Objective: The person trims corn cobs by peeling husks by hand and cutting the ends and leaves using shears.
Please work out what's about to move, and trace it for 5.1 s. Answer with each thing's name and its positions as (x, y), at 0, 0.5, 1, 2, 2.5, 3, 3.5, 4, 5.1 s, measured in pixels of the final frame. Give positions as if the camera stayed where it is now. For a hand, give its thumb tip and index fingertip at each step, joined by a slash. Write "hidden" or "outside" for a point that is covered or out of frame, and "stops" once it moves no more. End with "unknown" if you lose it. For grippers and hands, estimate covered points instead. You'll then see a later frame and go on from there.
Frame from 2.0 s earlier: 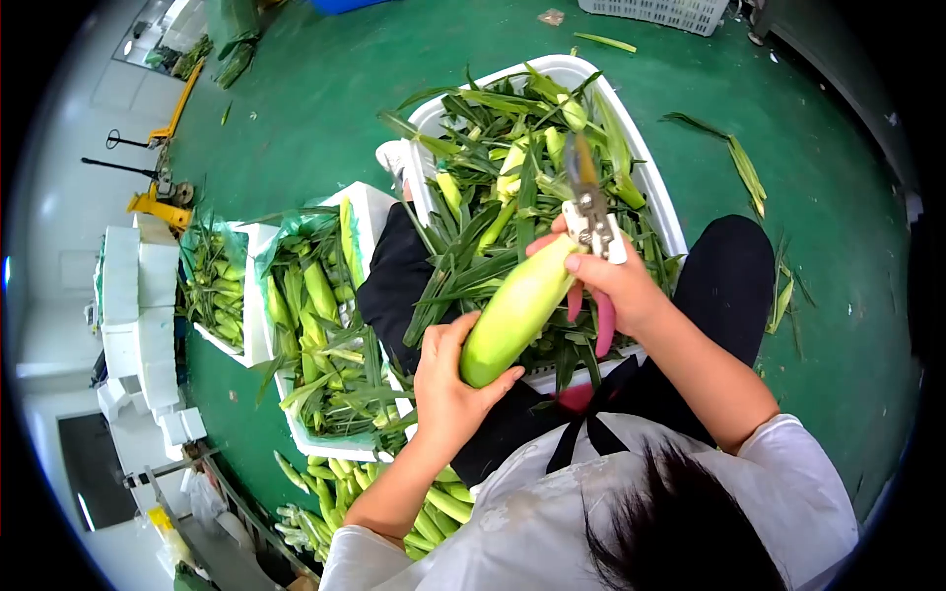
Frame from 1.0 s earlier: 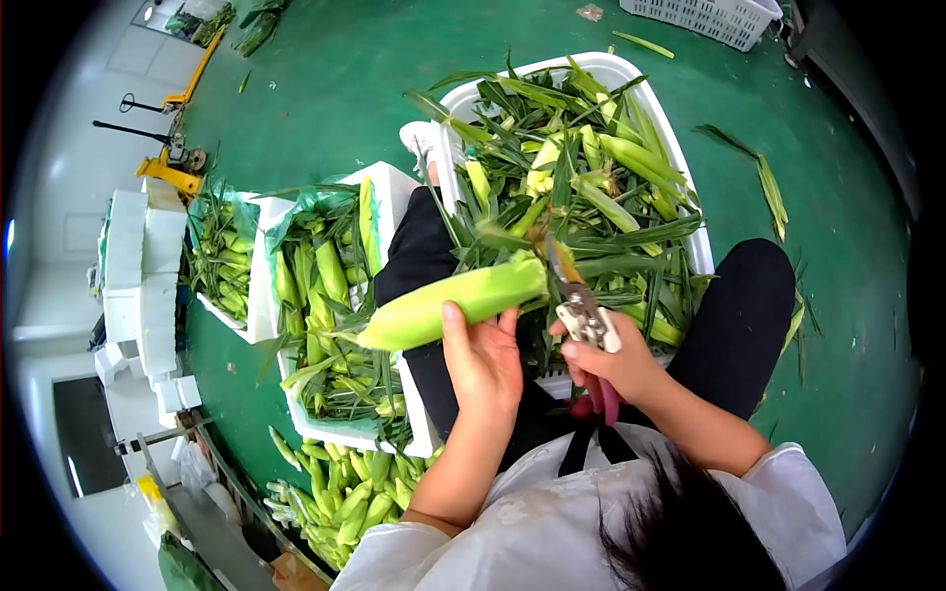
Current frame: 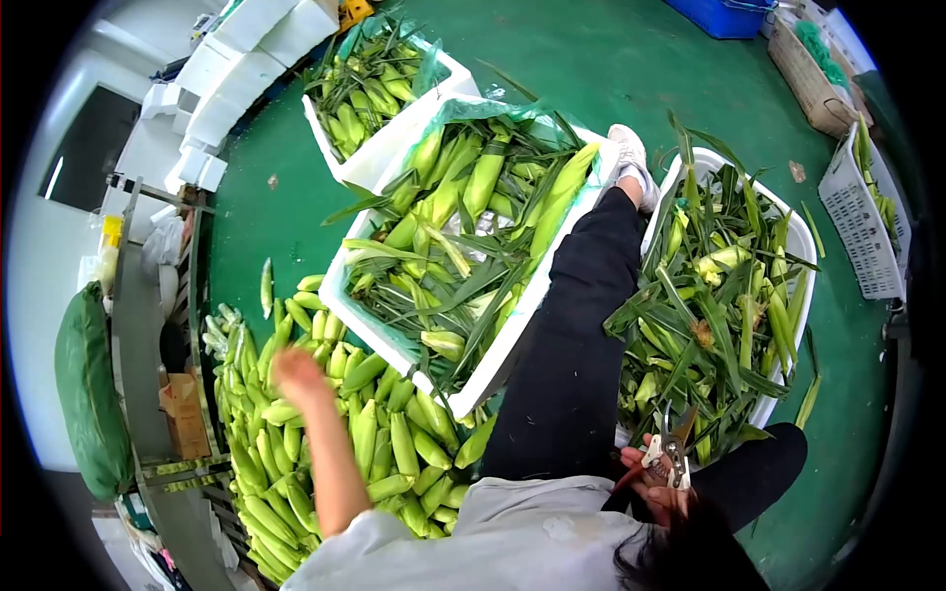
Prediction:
pink-handled pruning shears: (668, 458) (697, 442) (738, 393) (737, 425) (752, 428) (700, 424) (687, 454) (719, 430) (747, 447)
green corn cob: (562, 192) (569, 180) (692, 357) (676, 338) (678, 378) (394, 387) hidden hidden hidden
green corn cob: hidden hidden hidden hidden hidden hidden hidden (511, 229) (710, 389)
left hand: (277, 356)/(287, 347) (568, 212)/(541, 199) (671, 405)/(654, 349) (682, 351)/(668, 309) (672, 409)/(676, 352) (359, 366)/(392, 345) (491, 247)/(493, 250) (490, 282)/(480, 290) (701, 424)/(712, 360)
right hand: (647, 494)/(649, 438) (678, 470)/(677, 421) (718, 418)/(721, 404) (713, 448)/(734, 401) (729, 464)/(725, 436) (683, 441)/(672, 420) (675, 460)/(655, 446) (694, 468)/(687, 421) (734, 474)/(722, 454)

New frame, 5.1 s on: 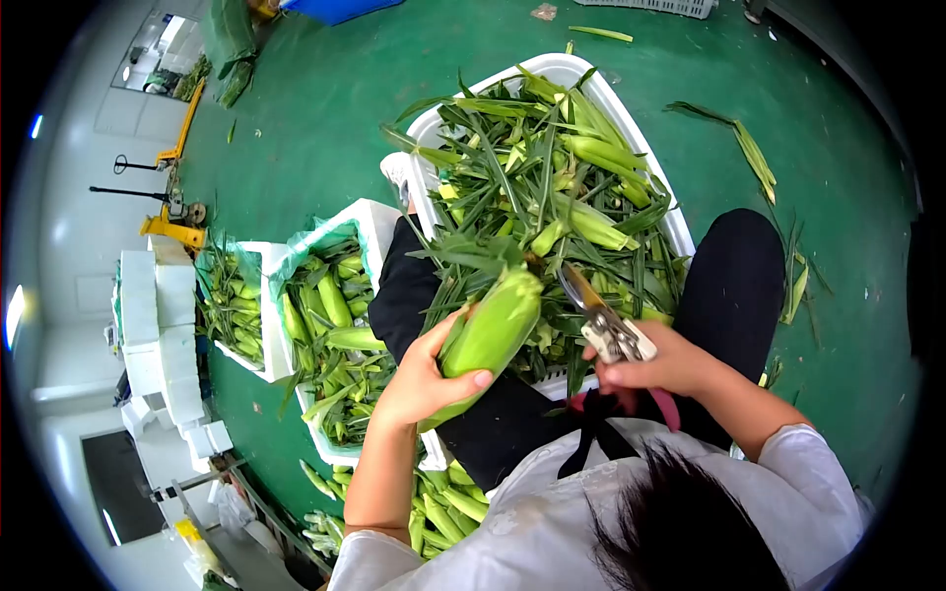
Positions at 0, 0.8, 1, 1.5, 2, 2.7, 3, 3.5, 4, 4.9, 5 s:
pink-handled pruning shears: (610, 331) (585, 348) (569, 313) (548, 222) (514, 368) (550, 377) (518, 386) (572, 374) (603, 339) (597, 335) (643, 313)
green corn cob: (488, 337) (448, 287) (463, 286) (423, 384) hidden hidden hidden hidden hidden hidden hidden
green corn cob: (356, 338) (356, 338) (356, 338) (356, 338) (356, 338) (362, 332) (327, 399) (475, 413) (479, 382) (444, 325) (426, 317)
left hand: (493, 377)/(479, 308) (427, 291)/(414, 250) (410, 299)/(432, 264) (376, 354)/(425, 314) outside (343, 321)/(339, 338) (297, 396)/(324, 349) (467, 407)/(518, 379) (441, 384)/(514, 368) (404, 286)/(449, 269) (397, 289)/(434, 271)
right hand: (606, 376)/(592, 359) (564, 387)/(554, 343) (540, 342)/(561, 274) (577, 205)/(533, 237) (508, 381)/(506, 377) (543, 404)/(538, 384) (515, 440)/(499, 367) (565, 430)/(541, 341) (592, 378)/(577, 361) (589, 385)/(564, 365) (646, 356)/(601, 327)

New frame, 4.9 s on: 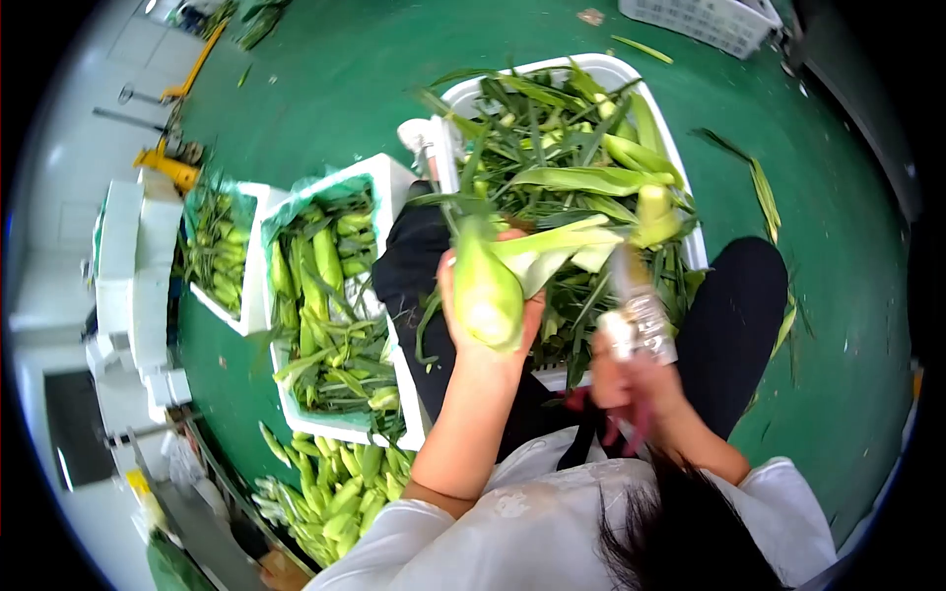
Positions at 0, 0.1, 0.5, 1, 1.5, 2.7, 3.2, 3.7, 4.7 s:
pink-handled pruning shears: (637, 322) (694, 303) (579, 294) (440, 405) (563, 209) (576, 308) (624, 311) (624, 352) (589, 305)
green corn cob: (485, 288) (461, 278) (483, 297) (458, 475) (341, 574) hidden hidden hidden hidden
green corn cob: hidden hidden hidden hidden hidden (488, 312) (540, 295) (527, 361) (479, 284)
left hand: (445, 240)/(494, 231) (427, 244)/(475, 232) (429, 267)/(484, 253) (424, 515)/(477, 477) (328, 589)/(329, 571) (500, 340)/(468, 281) (527, 332)/(517, 266) (534, 370)/(551, 356) (457, 280)/(445, 250)
right hand: (627, 370)/(596, 349) (694, 345)/(648, 313) (542, 335)/(547, 295) (453, 432)/(441, 418) (560, 219)/(542, 165) (565, 354)/(559, 270) (612, 345)/(613, 305) (614, 409)/(584, 316) (556, 333)/(565, 300)

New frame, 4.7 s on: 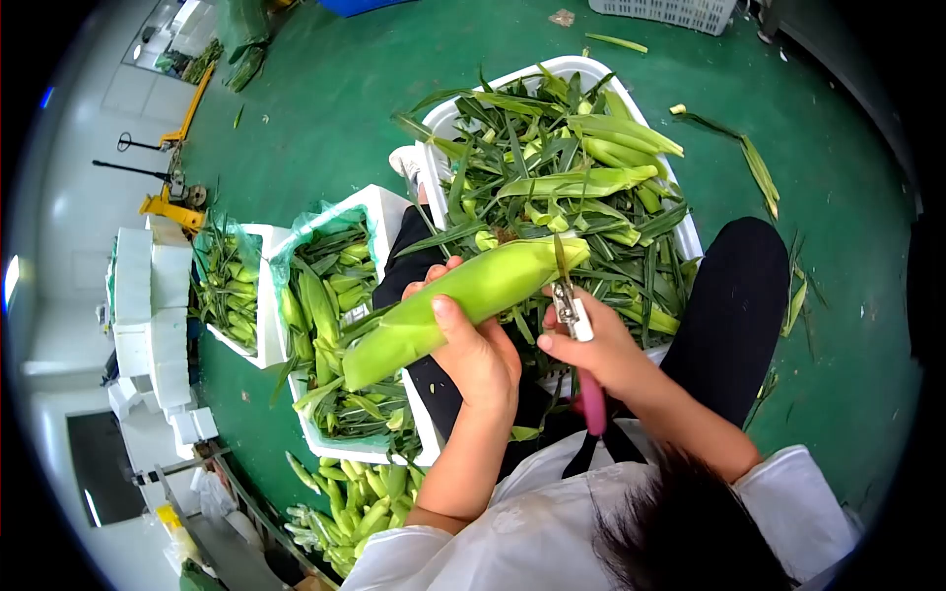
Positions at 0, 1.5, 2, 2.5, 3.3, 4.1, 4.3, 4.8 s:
pink-handled pruning shears: (571, 310) (610, 365) (589, 361) (520, 346) (613, 376) (624, 403) (600, 321) (509, 353)
green corn cob: (318, 306) (318, 306) (342, 350) (446, 373) (415, 273) (408, 385) (448, 405) outside
left hand: (429, 302)/(423, 274) (300, 371)/(294, 367) (318, 349)/(341, 333) (452, 406)/(444, 352) (367, 259)/(401, 227) (377, 333)/(421, 321) (400, 375)/(476, 353) outside/(333, 590)
right hand: (539, 341)/(548, 308) (612, 379)/(595, 369) (580, 415)/(563, 365) (515, 403)/(501, 314) (604, 429)/(575, 375) (650, 447)/(602, 449) (631, 354)/(577, 328) (512, 365)/(506, 362)

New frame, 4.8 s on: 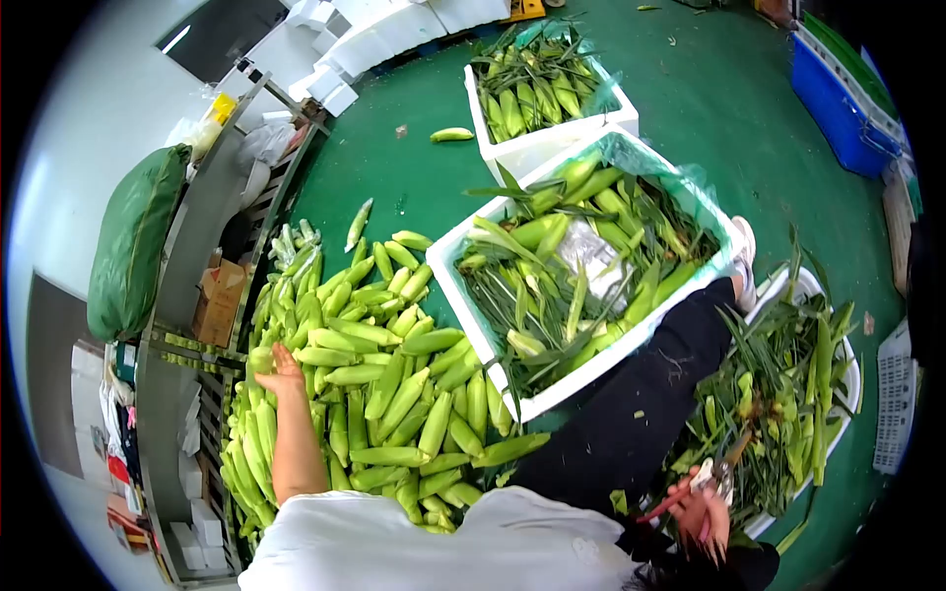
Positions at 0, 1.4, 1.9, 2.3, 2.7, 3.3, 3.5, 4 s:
pink-handled pruning shears: (711, 477) (741, 505) (775, 527) (753, 530) (755, 538) (780, 534) (737, 546) (781, 535)
green corn cob: hidden (744, 458) (780, 495) (770, 463) (759, 481) (730, 489) (742, 471) (736, 479)
left hand: (258, 358)/(269, 344) (695, 473)/(744, 432) (768, 484)/(807, 499) (762, 485)/(771, 440) (748, 505)/(760, 463) (747, 461)/(729, 505) (757, 447)/(744, 483) (715, 513)/(744, 459)
right hand: (710, 489)/(694, 472) (720, 518)/(739, 500) (748, 547)/(770, 506) (728, 540)/(768, 508) (730, 554)/(742, 533) (765, 547)/(761, 529) (727, 567)/(720, 529) (763, 533)/(766, 520)

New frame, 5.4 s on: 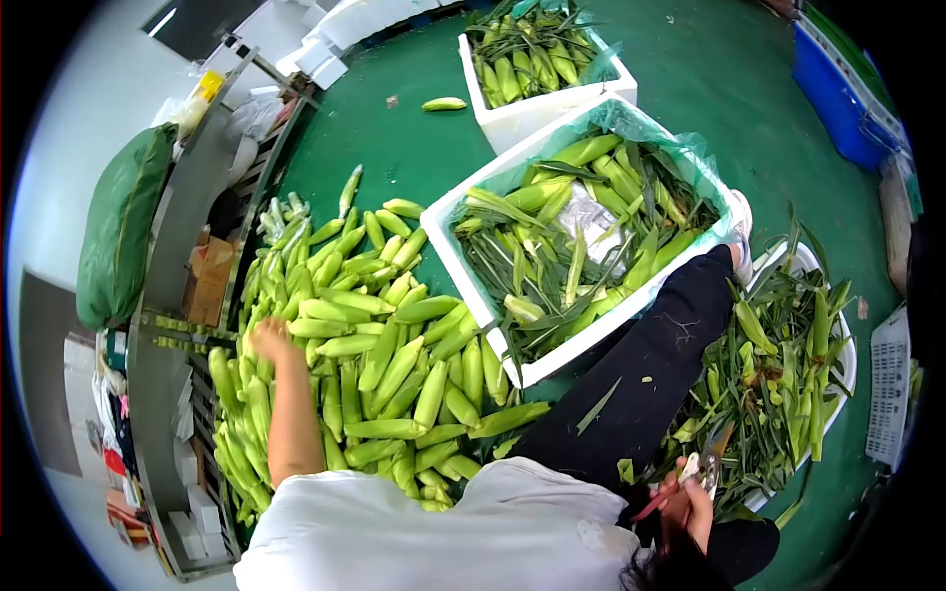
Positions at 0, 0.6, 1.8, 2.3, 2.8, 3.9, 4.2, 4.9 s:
pink-handled pruning shears: (699, 473) (727, 502) (788, 502) (780, 521) (773, 484) (803, 495) (793, 494) (771, 420)
green corn cob: hidden (548, 218) (797, 471) (766, 429) (763, 443) (747, 481) (746, 484) (629, 373)
left hand: (260, 319)/(262, 318) (533, 248)/(517, 224) (802, 453)/(827, 463) (777, 400)/(786, 430) (733, 471)/(754, 429) (704, 488)/(749, 456) (704, 488)/(749, 461) (593, 414)/(623, 391)
right hand: (692, 481)/(681, 460) (694, 523)/(715, 477) (762, 513)/(790, 482) (760, 518)/(776, 504) (753, 499)/(782, 459) (785, 504)/(782, 485) (773, 511)/(782, 487) (744, 439)/(746, 409)

